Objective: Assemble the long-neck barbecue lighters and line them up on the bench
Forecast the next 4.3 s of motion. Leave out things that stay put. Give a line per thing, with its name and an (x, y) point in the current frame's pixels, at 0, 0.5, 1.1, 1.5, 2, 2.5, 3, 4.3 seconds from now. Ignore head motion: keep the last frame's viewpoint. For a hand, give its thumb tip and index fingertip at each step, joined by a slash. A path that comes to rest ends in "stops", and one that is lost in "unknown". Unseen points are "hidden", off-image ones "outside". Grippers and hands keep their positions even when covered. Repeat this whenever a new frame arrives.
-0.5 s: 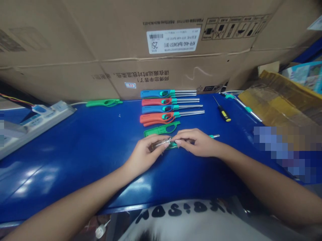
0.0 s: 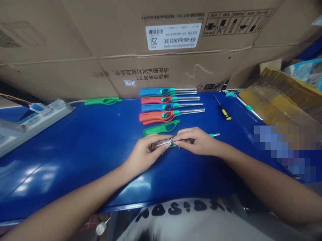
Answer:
right hand: (176, 143)/(170, 145) (175, 143)/(172, 146) (176, 143)/(174, 148) (176, 143)/(174, 148) (176, 143)/(174, 148) (176, 144)/(174, 149) (175, 144)/(174, 149) (175, 141)/(176, 143)

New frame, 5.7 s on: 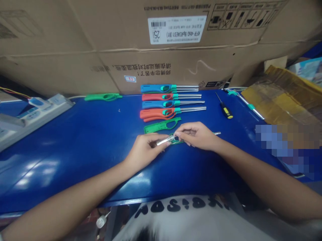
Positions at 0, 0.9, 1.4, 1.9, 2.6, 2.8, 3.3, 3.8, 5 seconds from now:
green long-neck lighter body: (176, 141) (176, 141) (175, 137) (175, 137) (170, 139) (169, 138) (170, 135) (170, 136) (170, 138)
clear fuel tank: (163, 141) (163, 141) (160, 140) (158, 140) stops
left hand: (171, 143)/(172, 138) (170, 143)/(172, 138) (164, 143)/(166, 139) (162, 142)/(164, 139) (160, 142)/(163, 141) (160, 141)/(162, 141) stops
right hand: (176, 135)/(175, 137) (175, 137)/(176, 138) (178, 129)/(177, 130) (178, 130)/(176, 132) (177, 148)/(166, 141) (177, 151)/(164, 143) (174, 156)/(164, 143) (174, 157)/(162, 143) (179, 137)/(174, 135)

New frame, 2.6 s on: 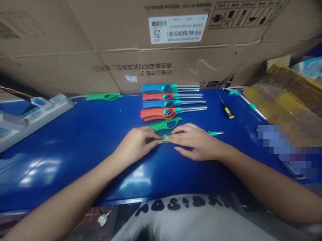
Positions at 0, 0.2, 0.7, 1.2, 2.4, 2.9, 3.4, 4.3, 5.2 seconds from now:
green handle shell half: (164, 125) (164, 125) (164, 125) (164, 125) (164, 125) (164, 125) (166, 126) (173, 133) (168, 134)
left hand: (161, 142)/(163, 141) (161, 141)/(163, 141) (161, 143)/(160, 141) (161, 141)/(161, 141) (159, 142)/(160, 140) (160, 142)/(162, 140) (160, 137)/(162, 134) (159, 139)/(166, 132) (157, 141)/(162, 133)
right hand: (178, 148)/(166, 141) (177, 151)/(165, 143) (174, 156)/(164, 143) (175, 157)/(163, 143) (179, 137)/(175, 135) (179, 139)/(178, 141) (185, 129)/(177, 128) (180, 135)/(176, 128) (176, 140)/(172, 129)

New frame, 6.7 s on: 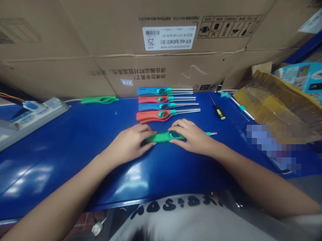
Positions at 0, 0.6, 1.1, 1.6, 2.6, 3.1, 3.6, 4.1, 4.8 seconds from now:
green long-neck lighter body: (168, 139) (168, 139) (168, 139) (167, 138) (167, 138) (167, 144) (169, 139) (163, 128) (167, 139)
green handle shell half: (164, 137) (163, 137) (164, 137) (163, 136) (163, 138) (164, 145) (165, 139) (159, 129) (162, 139)
teal neck collar: (208, 134) (208, 134) (208, 134) (211, 134) (206, 121) (210, 127) (201, 122) (195, 119) (178, 137)
left hand: (154, 143)/(157, 135) (154, 143)/(158, 135) (155, 143)/(158, 135) (158, 142)/(156, 137) (161, 134)/(153, 150) (164, 151)/(165, 147) (160, 147)/(163, 138) (152, 136)/(152, 130) (160, 146)/(158, 148)
right hand: (171, 141)/(168, 133) (171, 141)/(168, 133) (170, 143)/(168, 133) (171, 140)/(171, 137) (169, 147)/(166, 132) (171, 145)/(169, 143) (177, 138)/(175, 137) (194, 122)/(192, 119) (178, 138)/(177, 139)

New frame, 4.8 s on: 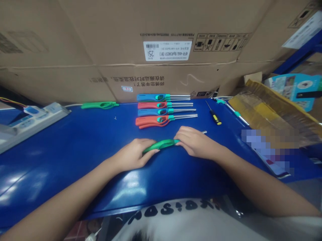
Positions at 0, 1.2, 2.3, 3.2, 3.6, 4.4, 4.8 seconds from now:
green long-neck lighter body: (165, 144) (172, 139) (167, 146) (170, 143) (178, 145) stops
green handle shell half: (161, 144) (164, 139) (163, 146) (166, 144) (173, 146) stops
black and yellow screwdriver: (214, 116) (212, 111) (122, 113) (125, 109) (178, 117) (179, 126) (178, 126)
teal neck collar: (177, 142) (184, 136) hidden hidden (191, 138) hidden hidden
tiny silver screw: (115, 118) (115, 118) (115, 118) (121, 122) (163, 135) (163, 150) (163, 150)
left hand: (159, 151)/(157, 153) (152, 145)/(156, 140) (155, 153)/(155, 147) (160, 156)/(159, 144) (166, 157)/(166, 144) (165, 152)/(166, 150) (164, 153)/(166, 152)
right hand: (176, 143)/(175, 144) (210, 113)/(212, 105) (123, 112)/(123, 113) (138, 95)/(139, 101) (190, 101)/(186, 108) (183, 111)/(182, 118) (185, 111)/(183, 118)

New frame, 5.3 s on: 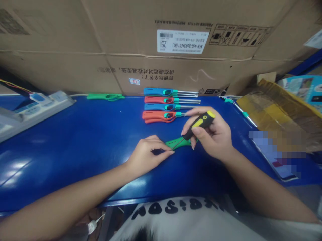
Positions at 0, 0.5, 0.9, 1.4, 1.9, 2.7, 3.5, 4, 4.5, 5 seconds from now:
green long-neck lighter body: (183, 142) (182, 142) (181, 143) (179, 143) (179, 143) (177, 144) (178, 144) (181, 143) (180, 143) (177, 145)
black and yellow screwdriver: (195, 127) (181, 128) (190, 126) (187, 130) (187, 132) (182, 134) (179, 131) stops
left hand: (174, 153)/(174, 153) (176, 154)/(174, 153) (175, 156)/(175, 143) (171, 154)/(174, 141) (171, 153)/(174, 142) (170, 154)/(174, 142) (172, 153)/(175, 144) stops
right hand: (192, 127)/(189, 116) (176, 137)/(169, 111) (183, 131)/(188, 109) (180, 138)/(186, 117) (181, 139)/(186, 121) (177, 142)/(178, 123) (174, 136)/(166, 119) (180, 130)/(170, 112) (179, 133)/(164, 121) (171, 140)/(166, 125)

